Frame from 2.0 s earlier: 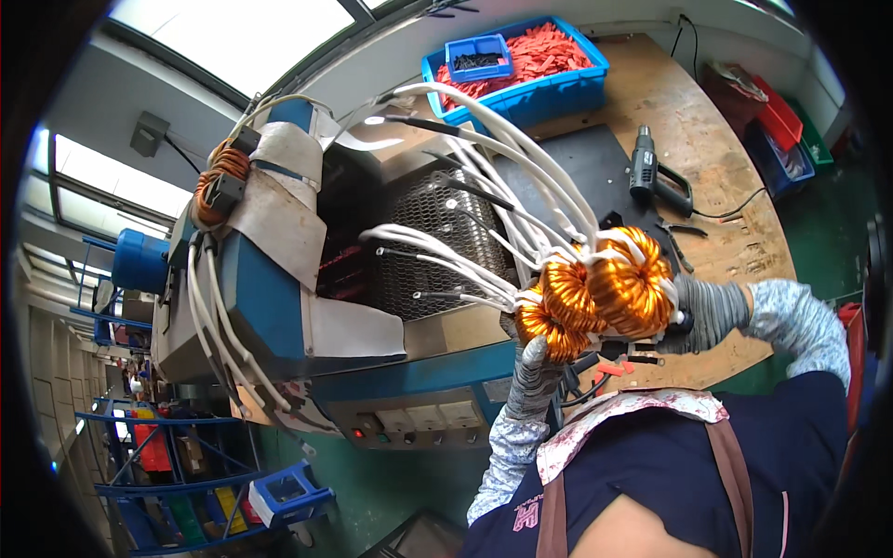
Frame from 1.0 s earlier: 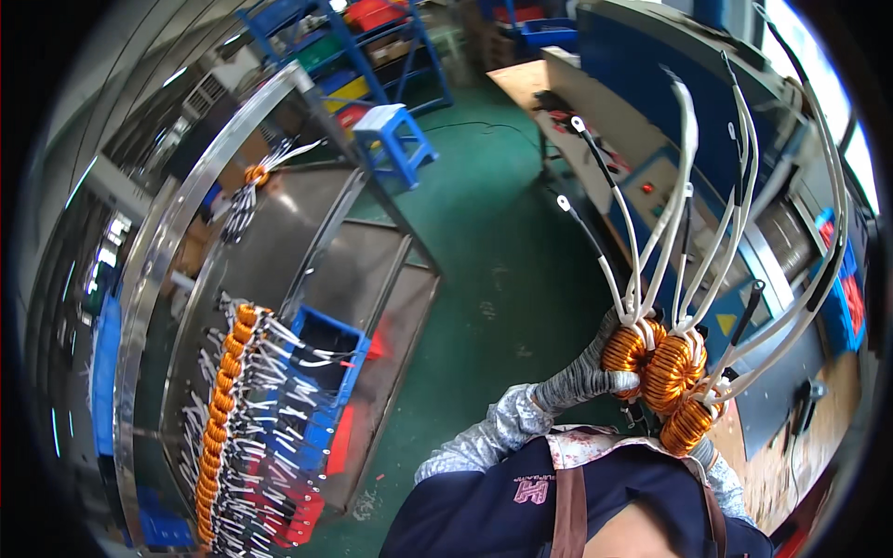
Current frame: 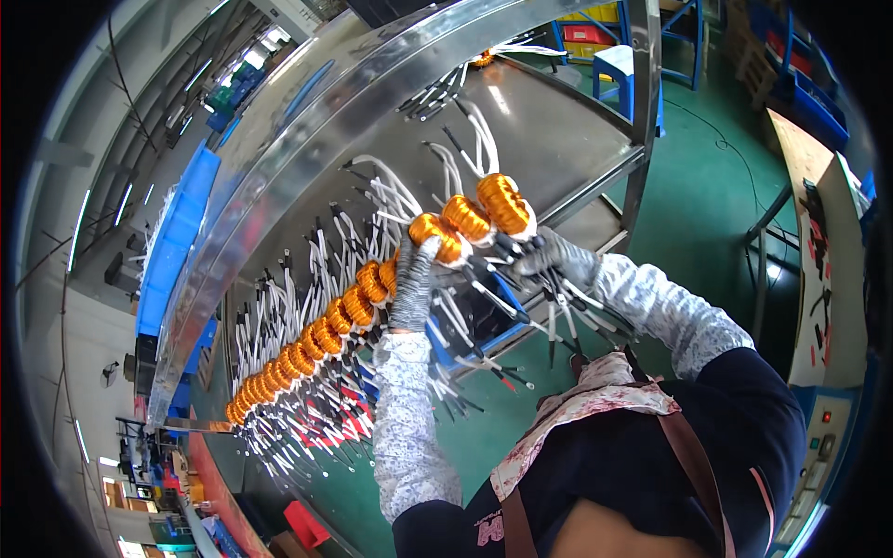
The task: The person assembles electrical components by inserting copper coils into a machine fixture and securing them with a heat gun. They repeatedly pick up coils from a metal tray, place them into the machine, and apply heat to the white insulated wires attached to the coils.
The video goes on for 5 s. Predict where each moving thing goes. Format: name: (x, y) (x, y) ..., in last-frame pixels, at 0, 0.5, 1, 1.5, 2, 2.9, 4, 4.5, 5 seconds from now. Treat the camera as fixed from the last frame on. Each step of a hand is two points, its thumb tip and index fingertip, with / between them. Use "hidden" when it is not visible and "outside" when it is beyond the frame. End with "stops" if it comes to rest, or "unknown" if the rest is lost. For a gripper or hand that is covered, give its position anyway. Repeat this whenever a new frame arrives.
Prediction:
bunch of three copper coils with white leads: (469, 220) (470, 200) (465, 220) (506, 192) (519, 183) (543, 167) stops
bunch of three copper coils with white leads: (481, 57) (481, 57) (481, 57) (481, 57) (481, 57) (481, 57) (486, 62) (490, 61) (502, 56)
left hand: (434, 240)/(435, 225) (459, 198)/(449, 184) (453, 215)/(450, 201) (509, 190)/(506, 172) (710, 195)/(712, 180) (694, 71)/(692, 66) (501, 49)/(488, 59) (513, 46)/(497, 59) (504, 54)/(494, 66)
right hand: (526, 272)/(491, 238) (511, 196)/(526, 182) (475, 192)/(475, 184) (569, 194)/(575, 166) (734, 274)/(734, 272) (706, 117)/(700, 117) (465, 41)/(462, 43) (464, 46)/(470, 55) (489, 30)/(487, 38)

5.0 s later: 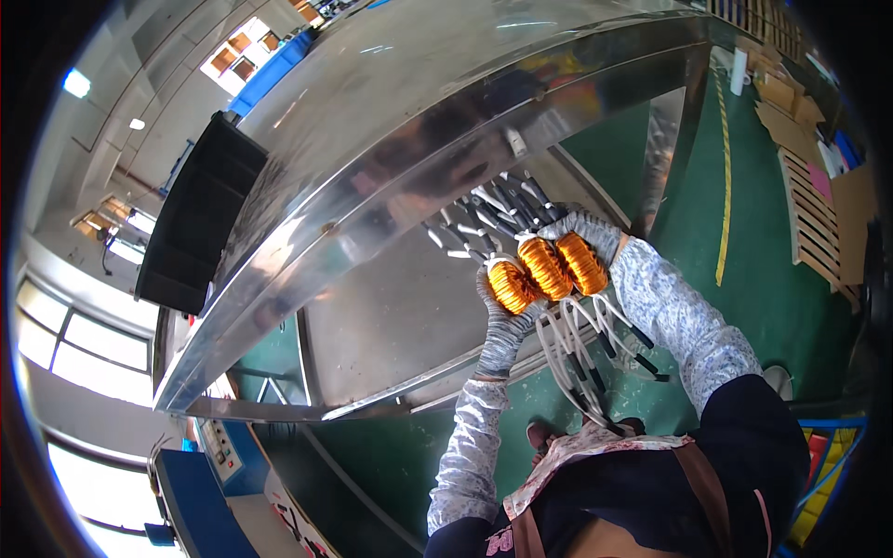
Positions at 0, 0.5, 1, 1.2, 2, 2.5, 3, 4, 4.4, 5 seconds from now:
bunch of three copper coils with white leads: (546, 268) (450, 489) outside outside outside outside outside outside (179, 463) (179, 463)
left hand: (477, 267)/(514, 252) (406, 484)/(420, 448) outside outside outside outside outside outside outside (266, 538)/(278, 541)
right hand: (545, 235)/(531, 232) (453, 466)/(446, 430) outside outside outside outside outside outside outside (318, 521)/(321, 516)

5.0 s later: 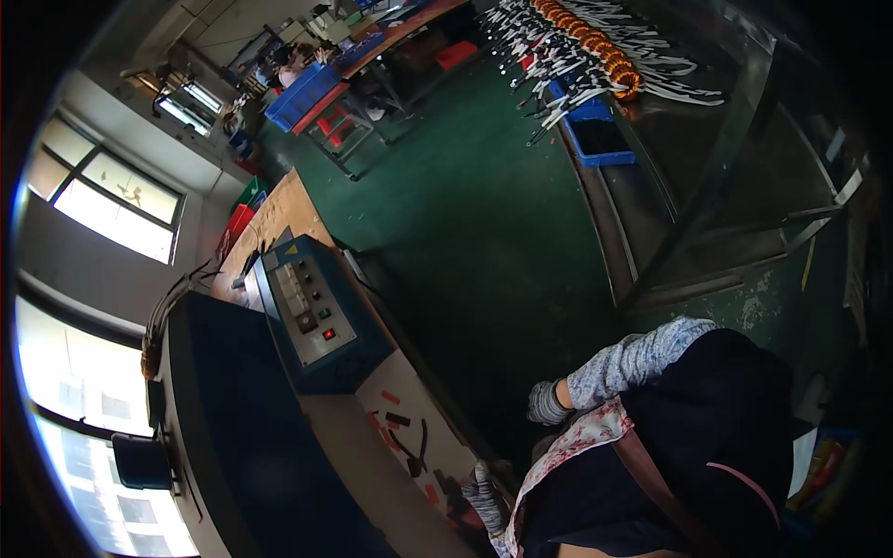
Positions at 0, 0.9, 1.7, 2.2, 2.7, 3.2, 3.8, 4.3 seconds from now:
left hand: (482, 465)/(502, 466) (401, 195)/(408, 197) (327, 185)/(333, 186) (262, 240)/(266, 240) (260, 269)/(262, 275) (263, 265)/(263, 271) (264, 261)/(261, 271) (250, 261)/(255, 269)
right hand: (547, 421)/(545, 412) (545, 116)/(546, 111) (373, 194)/(373, 198) (328, 206)/(329, 209) (308, 235)/(310, 238) (298, 246)/(303, 241) (291, 248)/(293, 246) (275, 244)/(260, 254)

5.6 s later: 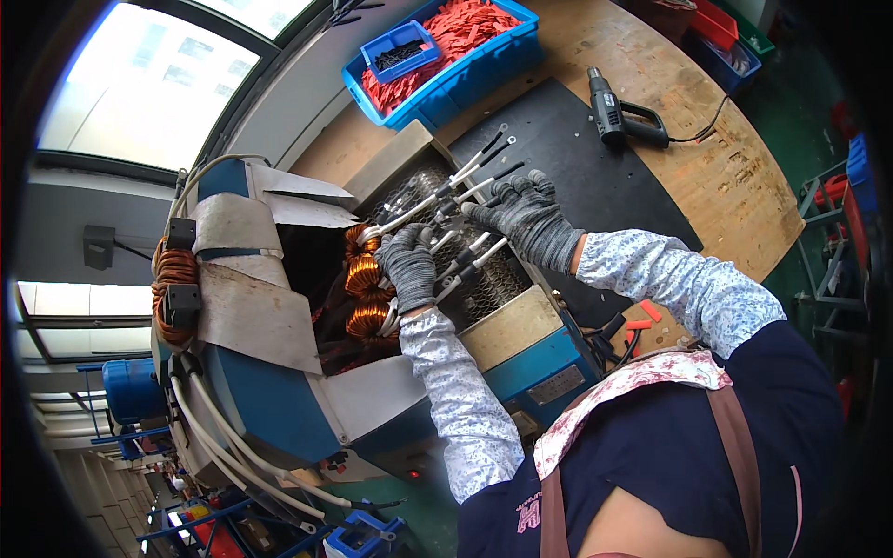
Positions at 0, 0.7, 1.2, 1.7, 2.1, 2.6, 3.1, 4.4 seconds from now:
bunch of three copper coils with white leads: (367, 276) (380, 261) (383, 259) (388, 256) (392, 252) (398, 246) (406, 242) (427, 222)
black-handled pliers: (467, 208) (479, 194) (485, 190) (493, 183) (511, 194) (504, 207) (523, 186) (549, 173)
left hand: (428, 231)/(422, 229) (438, 220)/(431, 217) (442, 215)/(436, 214) unknown
right hand: (485, 223)/(478, 211) (506, 206)/(480, 194) (511, 195)/(488, 182) (516, 183)/(492, 176) (551, 211)/(511, 185) (517, 241)/(507, 201) (545, 201)/(520, 179) (548, 210)/(525, 186)

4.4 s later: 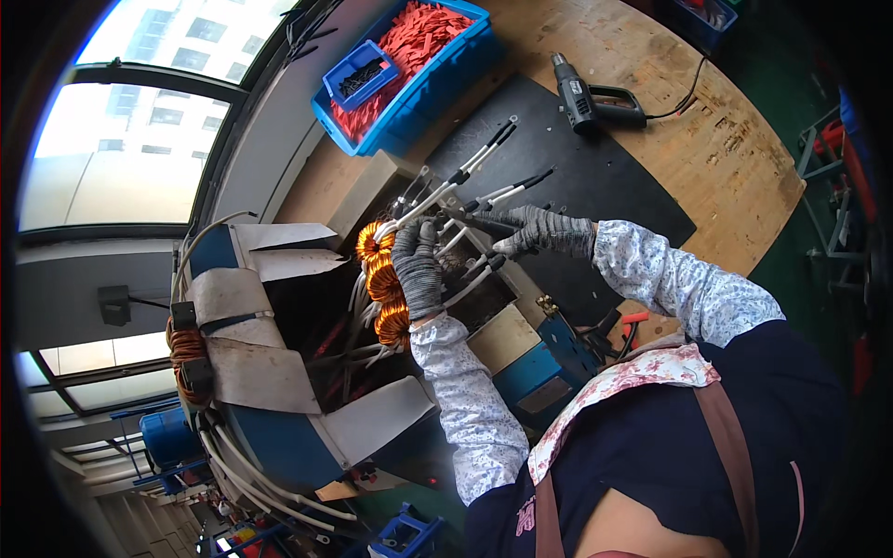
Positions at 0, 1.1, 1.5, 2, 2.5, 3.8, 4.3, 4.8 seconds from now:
bunch of three copper coils with white leads: (385, 279) (388, 276) (390, 271) (396, 267) (401, 262) (440, 245) (465, 224) (479, 261)
black-handled pliers: (479, 222) (477, 219) (475, 214) (480, 209) (681, 147) (688, 192) stops
left hand: (427, 225)/(430, 221) (431, 222)/(435, 218) (433, 215)/(435, 210) (442, 212)/(444, 208) (455, 207)/(460, 205) (489, 335)/(474, 305) (471, 358)/(455, 335) (445, 358)/(440, 340)
right hand: (495, 248)/(473, 223) (518, 238)/(482, 218) (512, 239)/(480, 214) (512, 234)/(474, 201) (661, 156)/(687, 145) (478, 169)/(461, 176) (474, 163)/(467, 167) (540, 202)/(502, 164)

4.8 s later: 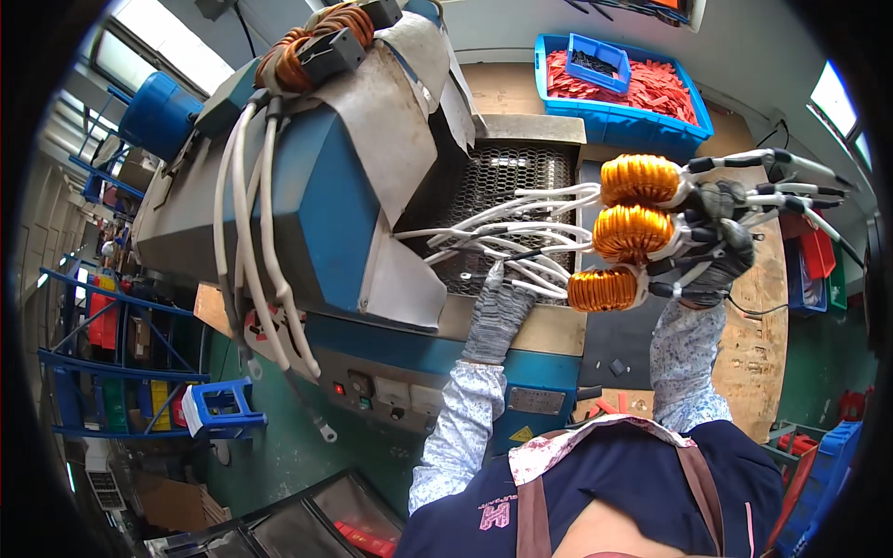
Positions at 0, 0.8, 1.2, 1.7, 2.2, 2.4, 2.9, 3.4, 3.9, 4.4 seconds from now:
bunch of three copper coils with white leads: (632, 232) (735, 518) outside outside outside outside outside outside stops
left hand: (499, 275)/(515, 257) outside/(555, 534) outside outside outside outside outside outside outside outside
right hand: (728, 236)/(732, 198) (796, 494)/(813, 465) outside outside outside outside outside outside outside outside

